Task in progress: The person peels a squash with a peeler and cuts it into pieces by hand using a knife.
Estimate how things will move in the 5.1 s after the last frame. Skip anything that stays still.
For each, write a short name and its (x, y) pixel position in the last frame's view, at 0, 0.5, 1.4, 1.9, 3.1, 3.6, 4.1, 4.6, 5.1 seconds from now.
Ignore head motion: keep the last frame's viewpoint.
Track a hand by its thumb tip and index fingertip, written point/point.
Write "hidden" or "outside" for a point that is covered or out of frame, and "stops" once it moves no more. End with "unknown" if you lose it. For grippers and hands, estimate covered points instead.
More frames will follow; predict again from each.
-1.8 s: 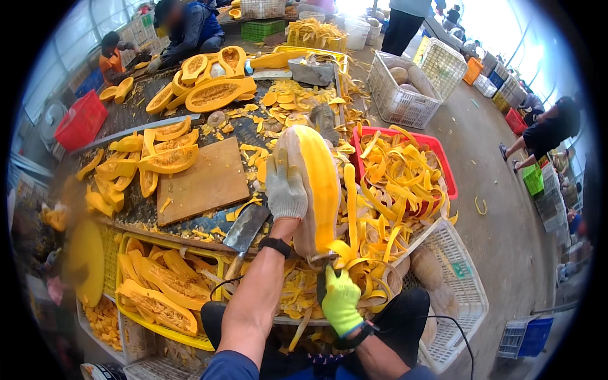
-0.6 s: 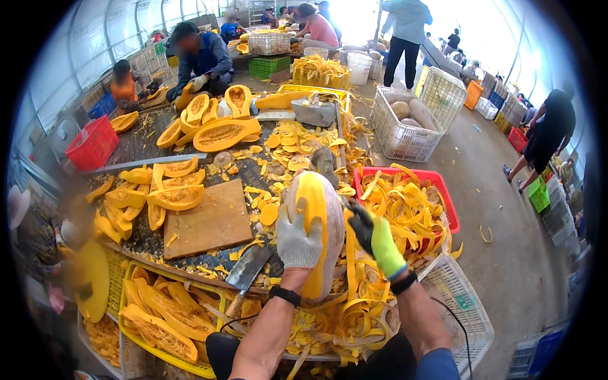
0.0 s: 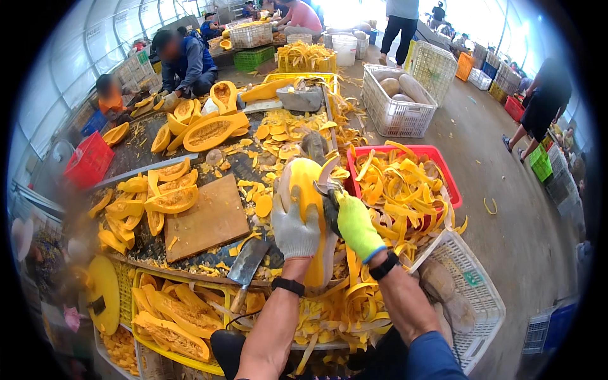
metal Y-shaped peeler: (329, 191) (329, 289) (325, 292) (324, 227) (348, 263) (330, 232) (312, 163) (326, 206) (317, 314)
left hand: (310, 206)/(296, 188) (300, 204)/(293, 186) (295, 203)/(288, 187) (291, 205)/(285, 188) (288, 206)/(285, 189) (302, 207)/(286, 189) (313, 210)/(295, 190) (307, 211)/(291, 190) (304, 205)/(288, 186)
right hand: (331, 205)/(333, 200) (325, 310)/(330, 292) (324, 312)/(329, 299) (323, 245)/(328, 237) (353, 276)/(355, 267) (329, 248)/(329, 238) (316, 165)/(322, 167) (329, 220)/(333, 216) (323, 331)/(321, 316)

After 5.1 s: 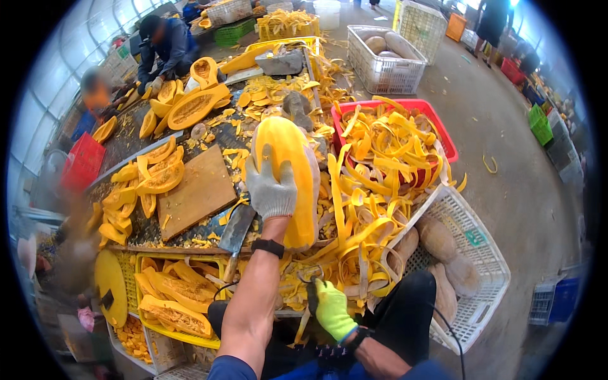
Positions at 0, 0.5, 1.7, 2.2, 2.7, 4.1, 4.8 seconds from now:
large partly peeled squash: (289, 180) (285, 179) (289, 178) (286, 181) (285, 183) (274, 192) (312, 219)
metal Y-shaped peeler: (312, 278) (294, 123) (312, 152) (317, 206) (311, 273) (264, 134) (311, 165)
left hand: (284, 163)/(265, 146) (275, 169)/(257, 154) (282, 165)/(266, 148) (278, 169)/(263, 152) (273, 165)/(258, 150) (265, 187)/(242, 181) (288, 199)/(273, 193)
right hand: (319, 296)/(316, 280) (298, 129)/(301, 132) (313, 160)/(319, 160) (320, 232)/(322, 214) (312, 290)/(315, 275) (271, 142)/(278, 139) (316, 175)/(321, 173)

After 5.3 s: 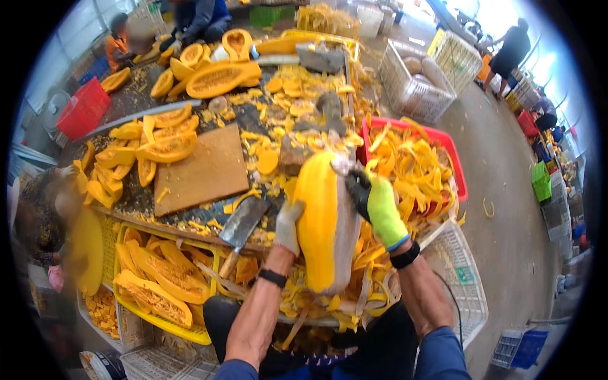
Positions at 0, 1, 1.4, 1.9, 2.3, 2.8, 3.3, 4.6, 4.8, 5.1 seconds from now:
large partly peeled squash: (328, 221) (330, 180) (322, 182) (326, 178) stops
metal Y-shaped peeler: (346, 170) (340, 120) (331, 129) (348, 203) (337, 278) (330, 119) (348, 220) (344, 178) (342, 224) (325, 293)
left hand: (300, 202)/(306, 193) (344, 189)/(299, 163) (330, 190)/(289, 167) (323, 185)/(292, 163) (320, 181)/(289, 162) (343, 204)/(313, 173) (329, 215)/(303, 172) (321, 218)/(304, 174) (312, 218)/(302, 174) (309, 213)/(301, 174)
right hand: (349, 181)/(351, 175) (343, 130)/(345, 127) (334, 137)/(340, 141) (349, 234)/(352, 211) (332, 292)/(338, 279) (340, 129)/(342, 129) (349, 243)/(353, 227) (345, 207)/(349, 185) (338, 244)/(346, 227) (326, 312)/(329, 300)

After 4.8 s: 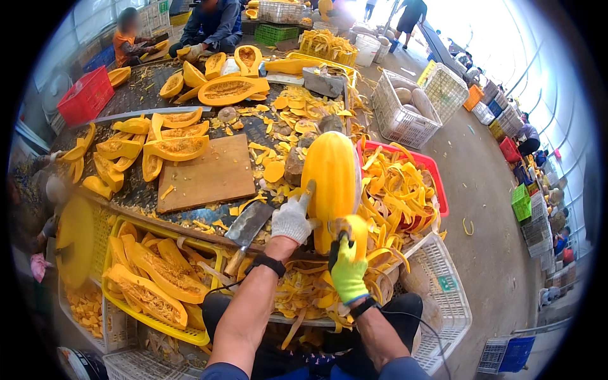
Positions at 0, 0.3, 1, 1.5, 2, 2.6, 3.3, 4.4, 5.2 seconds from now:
metal Y-shaped peeler: (341, 229) (322, 294) (332, 278) (372, 183) (346, 150) (339, 246) (345, 148) (333, 283) (355, 198)
left hand: (315, 223)/(309, 183) (313, 218)/(309, 183) (351, 175)/(344, 149) (345, 177)/(321, 154) (335, 178)/(321, 157) (331, 177)/(319, 156) (330, 179)/(323, 160) (323, 174)/(311, 155) (330, 193)/(307, 164)
right hand: (338, 247)/(345, 232) (324, 313)/(326, 302) (329, 299)/(327, 285) (377, 196)/(370, 191) (349, 158)/(350, 161) (336, 264)/(342, 252) (351, 158)/(352, 160) (332, 293)/(337, 283) (350, 209)/(352, 204)

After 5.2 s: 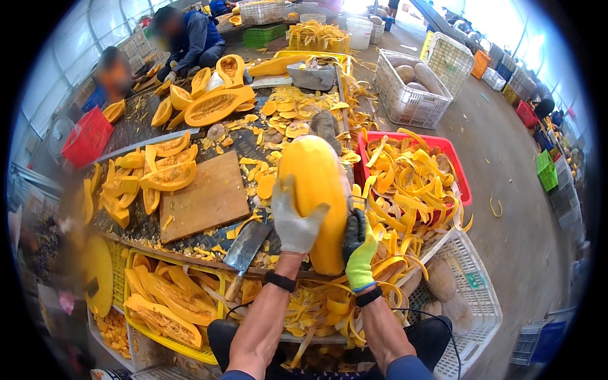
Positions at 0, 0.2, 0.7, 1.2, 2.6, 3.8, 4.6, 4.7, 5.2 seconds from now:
large partly peeled squash: (316, 201) (328, 202) (314, 203) (337, 204) (338, 204) (339, 204) (331, 206) stops
metal Y-shaped peeler: (357, 205) (365, 206) (349, 207) (375, 205) (367, 227) (355, 280) (346, 258) (344, 278) (351, 189)
left hand: (322, 207)/(291, 179) (341, 207)/(310, 170) (298, 208)/(280, 179) (339, 194)/(315, 176) (341, 193)/(318, 172) (327, 190)/(309, 174) (316, 194)/(301, 178) stops
right hand: (352, 219)/(355, 212) (361, 217)/(361, 212) (346, 223)/(350, 214) (375, 219)/(375, 207) (375, 245)/(367, 238) (351, 297)/(355, 287) (345, 282)/(350, 264) (344, 297)/(348, 282) (349, 211)/(357, 202)

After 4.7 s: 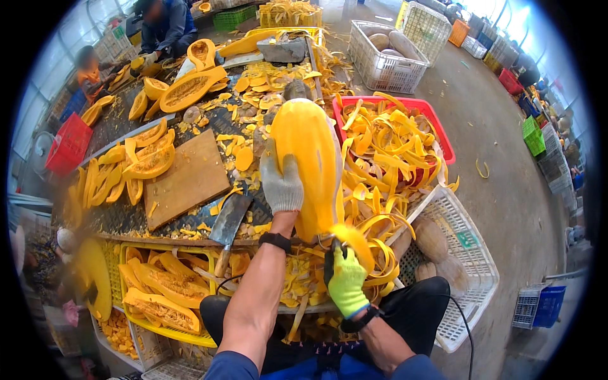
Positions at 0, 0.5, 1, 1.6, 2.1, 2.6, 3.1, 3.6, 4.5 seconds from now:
large partly peeled squash: (307, 167) (307, 166) (309, 168) (290, 167) (295, 168) (320, 169) (304, 167) (303, 166) (297, 169)
metal Y-shaped peeler: (331, 241) (326, 147) (324, 243) (325, 191) (302, 103) (337, 114) (313, 110) (323, 160) (332, 173)
left hand: (290, 157)/(275, 142) (287, 156)/(275, 140) (285, 157)/(274, 142) (266, 163)/(252, 149) (300, 154)/(264, 139) (312, 151)/(286, 136) (305, 142)/(292, 120) (291, 129)/(290, 112) (291, 103)/(296, 102)
right hand: (333, 261)/(335, 245) (327, 169)/(334, 160) (328, 267)/(326, 250) (328, 203)/(330, 192) (308, 106)/(311, 107) (339, 123)/(341, 129) (317, 119)/(322, 125) (328, 190)/(330, 170) (338, 192)/(344, 179)

